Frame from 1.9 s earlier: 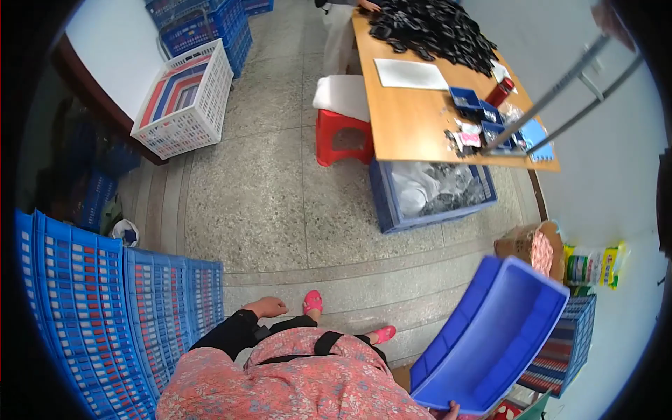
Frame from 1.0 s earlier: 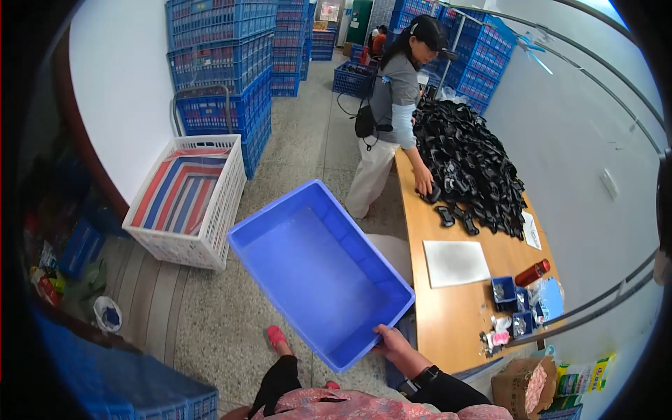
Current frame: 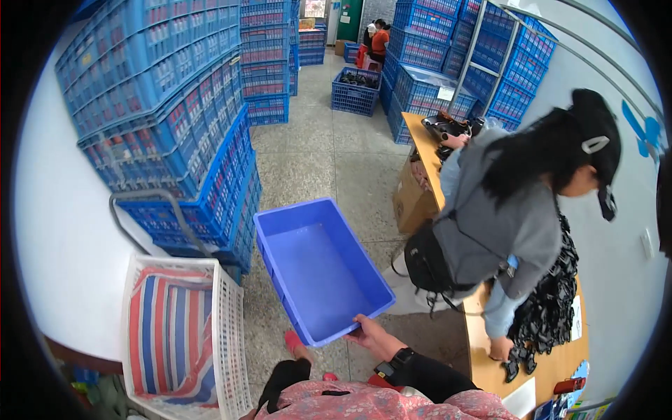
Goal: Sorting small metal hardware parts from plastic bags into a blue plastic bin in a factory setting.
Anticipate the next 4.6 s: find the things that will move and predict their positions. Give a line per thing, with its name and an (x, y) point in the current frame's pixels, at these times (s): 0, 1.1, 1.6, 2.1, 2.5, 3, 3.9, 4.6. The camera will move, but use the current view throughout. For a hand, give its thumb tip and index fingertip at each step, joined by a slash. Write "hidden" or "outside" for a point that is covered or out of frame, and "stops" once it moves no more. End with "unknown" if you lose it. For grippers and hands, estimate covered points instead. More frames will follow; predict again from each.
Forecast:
large blue plastic bin: (320, 270) (347, 118) (359, 89) (356, 55) (351, 70) (346, 56) (352, 54) (363, 49)
left hand: (256, 399)/(255, 400) (268, 171)/(267, 183) (307, 98)/(306, 100) (306, 77)/(305, 81) (316, 70)/(315, 74) (329, 42)/(331, 44) (321, 48)/(321, 50) (345, 41)/(347, 43)
right hand: (353, 317)/(349, 317) (357, 135)/(356, 139) (365, 99)/(364, 102) (361, 64)/(361, 66) (357, 74)/(358, 78) (350, 60)/(350, 62) (350, 54)/(349, 56) (353, 47)/(354, 50)

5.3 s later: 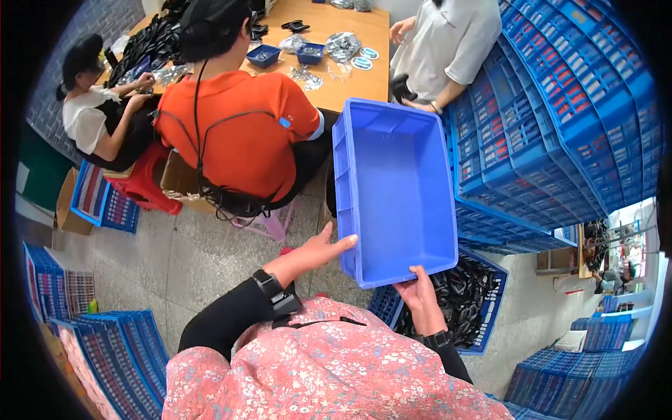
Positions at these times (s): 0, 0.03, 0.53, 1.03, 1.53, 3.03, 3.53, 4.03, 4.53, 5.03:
large blue plastic bin: (396, 192) (395, 188) (391, 149) (395, 120) (398, 127) (396, 117) (391, 123) (385, 135) (394, 137) (395, 132)
left hand: (353, 246)/(334, 226) (354, 233)/(336, 219) (356, 179)/(344, 159) (366, 142)/(358, 133) (373, 145)/(359, 135) (395, 67)/(389, 68) (357, 45)/(356, 45) (343, 34)/(343, 30) outside (367, 12)/(363, 5)
right hand: (411, 270)/(407, 261) (409, 266)/(405, 258) (415, 218)/(409, 220) (430, 179)/(420, 185) (434, 178)/(421, 183) (439, 152)/(436, 155) (438, 157)/(440, 159) (441, 167)/(443, 169) (441, 166)/(445, 175) (440, 159)/(442, 170)

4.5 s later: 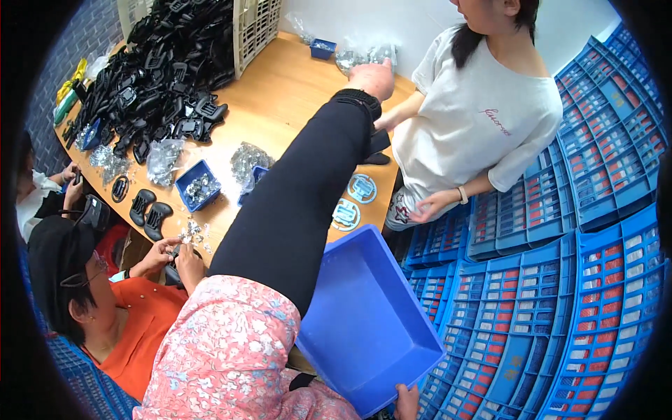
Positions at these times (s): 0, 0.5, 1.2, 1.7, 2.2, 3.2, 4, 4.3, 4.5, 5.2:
large blue plastic bin: (362, 320) (364, 320) (360, 318) (355, 320) (351, 317) (348, 316) (347, 310) (351, 313) (356, 318) (356, 319)
larger clear bag of metal parts: (324, 183) (324, 183) (324, 183) (324, 183) (324, 183) (328, 175) (333, 166) (356, 223) (366, 271) (361, 302)
left hand: (382, 77)/(384, 62) (369, 120)/(368, 99) (355, 113)/(359, 94) (349, 147)/(348, 139) (311, 189)/(302, 181) (314, 146)/(315, 147) (342, 108)/(340, 118) (371, 152)/(373, 155) (396, 212)/(387, 210) (384, 272)/(383, 269)
right hand: (400, 386)/(404, 384) (399, 385)/(401, 383) (399, 385)/(405, 376) (401, 383)/(406, 372) (398, 387)/(402, 380) (399, 388)/(403, 380) (398, 377)/(401, 369) (398, 366)/(400, 357) (399, 364)/(402, 355) (394, 366)/(398, 356)

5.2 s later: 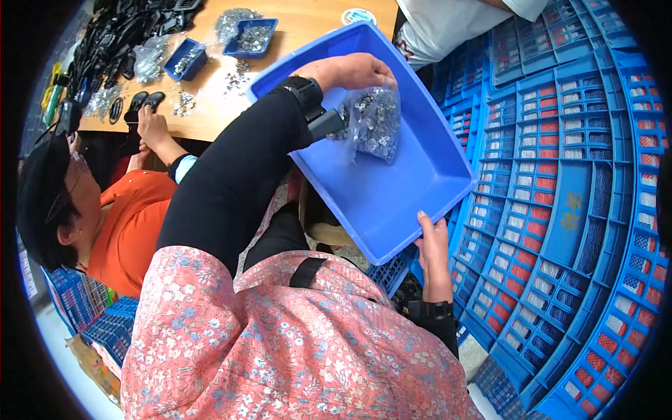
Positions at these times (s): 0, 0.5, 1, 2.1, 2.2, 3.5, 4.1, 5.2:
large blue plastic bin: (368, 147) (365, 143) (359, 140) (344, 122) stops
larger clear bag of metal parts: (370, 123) (359, 116) (352, 112) (335, 102) (332, 101) (358, 82) (365, 89) (368, 93)
left hand: (391, 84)/(392, 85) (333, 85)/(317, 85) (346, 127)/(344, 123) (339, 118)/(342, 114) (338, 117)/(341, 113) (337, 106)/(335, 90) (343, 96)/(339, 95) (408, 152)/(410, 142)
right hand: (421, 213)/(426, 204) (418, 215)/(421, 209) (427, 216)/(421, 213) (384, 118)/(372, 122) (383, 119)/(371, 122) (398, 116)/(396, 103) (410, 122)/(408, 109) unknown

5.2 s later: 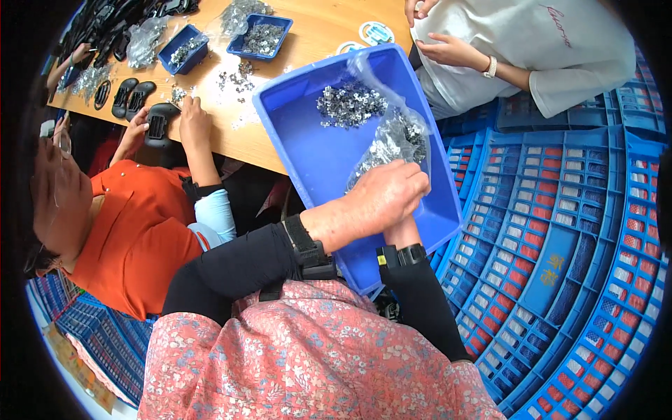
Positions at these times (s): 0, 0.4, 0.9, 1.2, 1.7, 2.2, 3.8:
larger clear bag of metal parts: (394, 142) (394, 135) (401, 152) (398, 152) (397, 148) (393, 157) (447, 132)
left hand: (416, 198)/(420, 189) (412, 197)/(417, 190) (427, 224)/(426, 215) (426, 219)/(428, 212) (419, 206)/(421, 196) (420, 234)/(420, 224) (464, 210)/(473, 199)

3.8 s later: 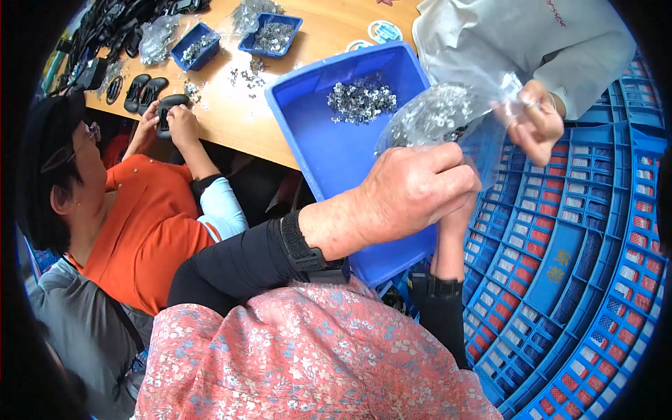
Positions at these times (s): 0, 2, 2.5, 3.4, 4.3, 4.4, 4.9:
larger clear bag of metal parts: (436, 121) (294, 3) stops
smaller clear bag of metal parts: (253, 14) (253, 14) (253, 14) (217, 11) (373, 138) (375, 143) (359, 146)
left hand: (457, 195)/(463, 184) (266, 48)/(258, 53) (229, 26)/(231, 27) outside (372, 132)/(377, 131) (375, 143)/(379, 143) (354, 139)/(360, 138)

